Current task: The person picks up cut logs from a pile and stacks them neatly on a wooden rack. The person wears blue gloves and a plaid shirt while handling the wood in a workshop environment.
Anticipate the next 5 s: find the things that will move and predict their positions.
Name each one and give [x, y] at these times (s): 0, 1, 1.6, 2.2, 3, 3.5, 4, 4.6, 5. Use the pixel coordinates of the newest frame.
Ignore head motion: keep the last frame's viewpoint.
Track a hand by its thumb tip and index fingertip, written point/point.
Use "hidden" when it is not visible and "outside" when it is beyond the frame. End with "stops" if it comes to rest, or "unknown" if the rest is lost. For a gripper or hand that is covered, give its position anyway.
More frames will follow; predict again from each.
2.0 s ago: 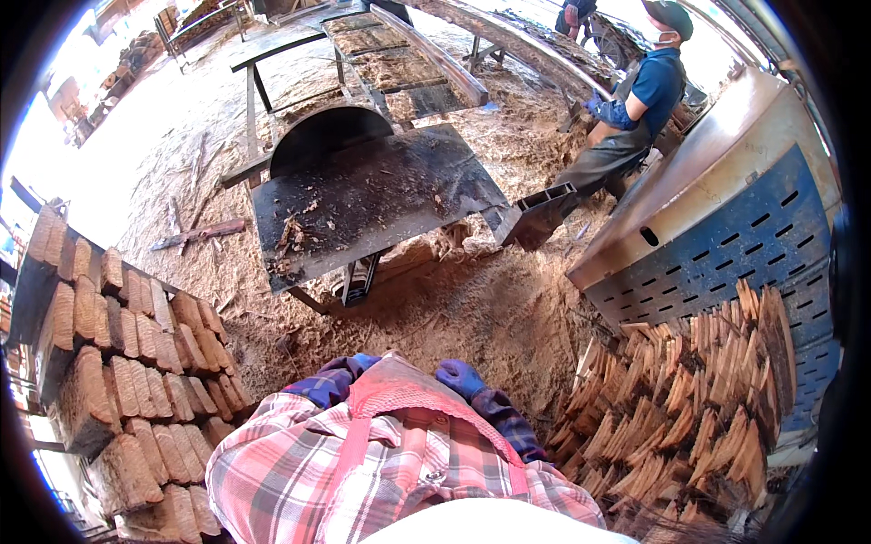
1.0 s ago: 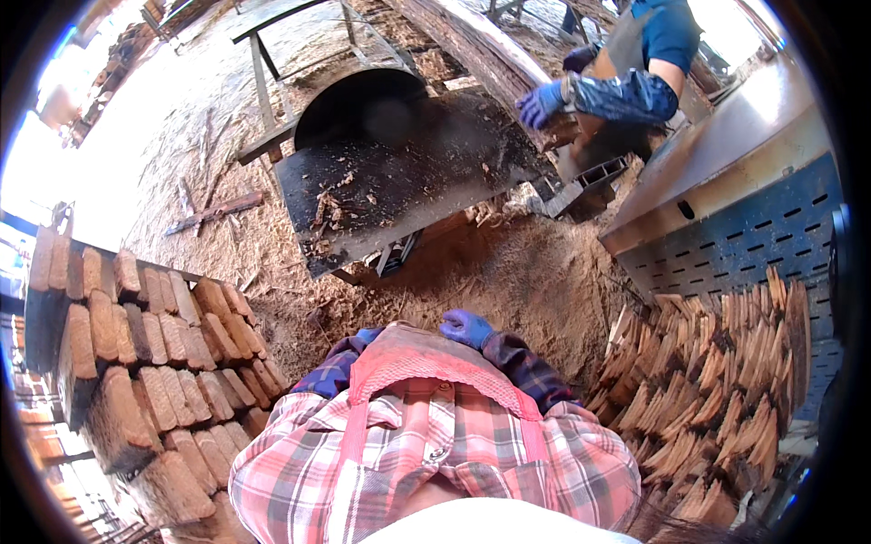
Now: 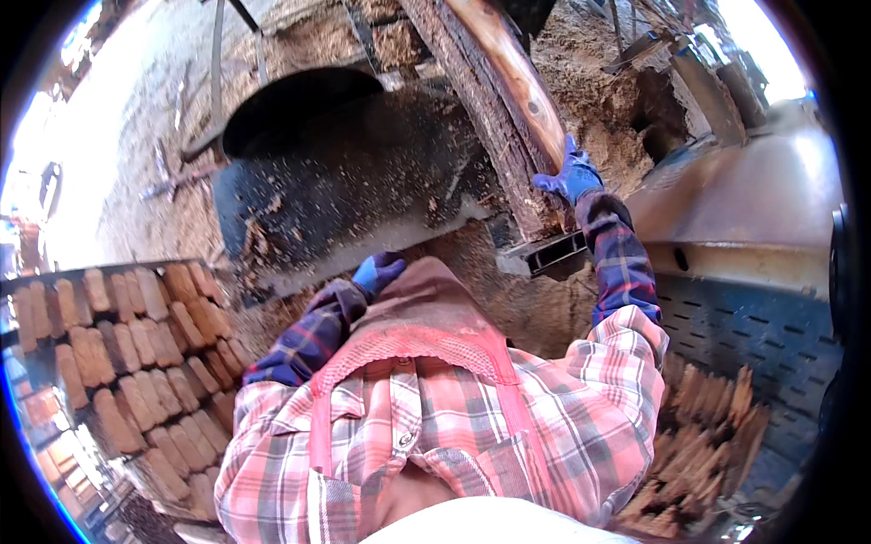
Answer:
bark-edged wood slab with a knot: [533, 116] [522, 117] [434, 148] [331, 200] [458, 448] outside hidden hidden hidden
thick pale wood plank: [514, 163] [480, 138] [373, 173] [273, 229] [222, 276] stops
orange bark-edged wood slab: hidden hidden hidden hidden hidden hidden [515, 287] [462, 253] [391, 250]
thick bark-edged wood plank: hidden hidden hidden hidden hidden hidden [444, 322] [398, 254] [325, 251]
left hand: [402, 262]/[406, 255] [540, 191]/[487, 167] [434, 231]/[390, 202] [320, 286]/[292, 258] [455, 445]/[476, 444] [453, 488]/[478, 463] [341, 376]/[355, 343] [434, 362]/[393, 291] [362, 356]/[329, 295]
right hand: [538, 181]/[573, 133] [540, 109]/[522, 122] [442, 131]/[439, 138] [341, 199]/[350, 187] [441, 486]/[468, 470] outside [629, 344]/[671, 315] [498, 248]/[476, 248] [419, 247]/[427, 239]

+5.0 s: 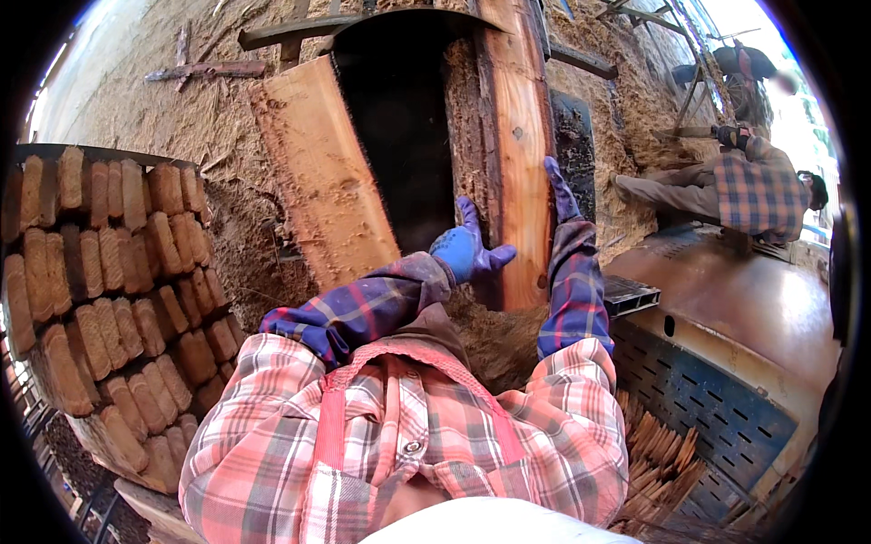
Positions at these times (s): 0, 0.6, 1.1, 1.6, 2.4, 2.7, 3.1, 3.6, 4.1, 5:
orange bark-edged wood slab: [523, 163] [462, 219] outside hidden hidden hidden hidden hidden hidden hidden
thick bark-edged wood plank: [470, 156] [396, 176] [396, 176] [396, 176] [304, 248] [301, 232] stops
knotty bark-edged wood slab: hidden hidden hidden hidden [623, 258] [588, 197] [553, 221] [473, 235] [474, 504] hidden
thick rough-edged wood plank: hidden hidden hidden hidden [575, 267] [535, 196] [493, 194] [445, 177] stops
left hand: [511, 253]/[455, 201] [446, 304]/[414, 262] outside [454, 370]/[456, 326] [256, 308]/[236, 283] [492, 293]/[464, 233] [530, 317]/[485, 256] [464, 319]/[427, 267] [487, 425]/[506, 430] [312, 366]/[323, 366]
right hand: [549, 163]/[536, 161] [509, 253]/[501, 243] outside [490, 391]/[478, 360] [443, 294]/[449, 257] [623, 212]/[608, 203] [577, 215]/[554, 206] [511, 249]/[501, 235] [453, 526]/[488, 509] [374, 493]/[385, 489]

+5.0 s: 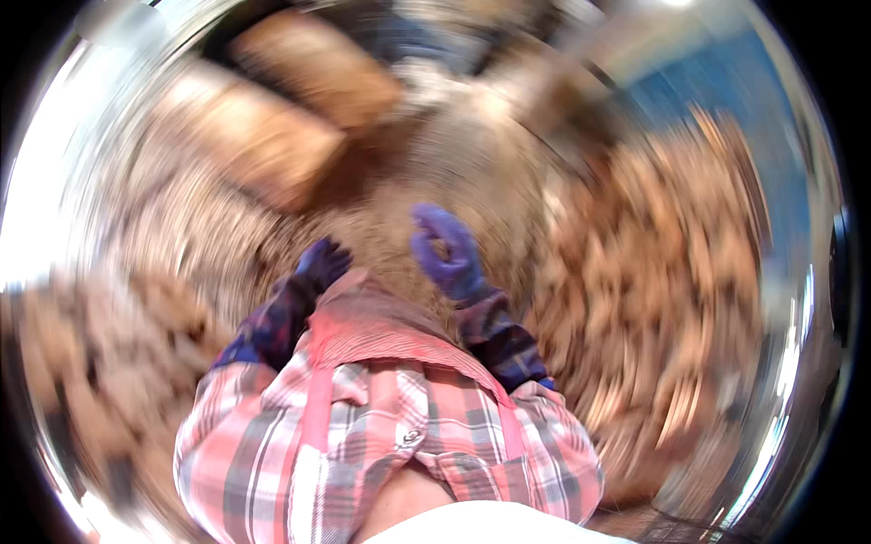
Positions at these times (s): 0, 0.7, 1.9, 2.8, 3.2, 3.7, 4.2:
thick pale wood plank: hidden [249, 177] outside hidden hidden hidden hidden
thick bark-edged wood plank: [252, 133] [268, 133] outside hidden hidden hidden hidden
wide sawdust-covered wood plank: hidden [413, 15] hidden [427, 16] [422, 14] [449, 78] [323, 85]
left hand: [330, 241]/[343, 245] [297, 213]/[312, 196] [326, 543]/[307, 533] [314, 161]/[317, 162] [395, 57]/[365, 50] [437, 158]/[428, 155] [271, 170]/[270, 168]
right hand: [427, 238]/[429, 215] [288, 129]/[283, 121] outside [452, 57]/[443, 63] [445, 59]/[440, 61] [496, 133]/[472, 147] [363, 36]/[349, 46]

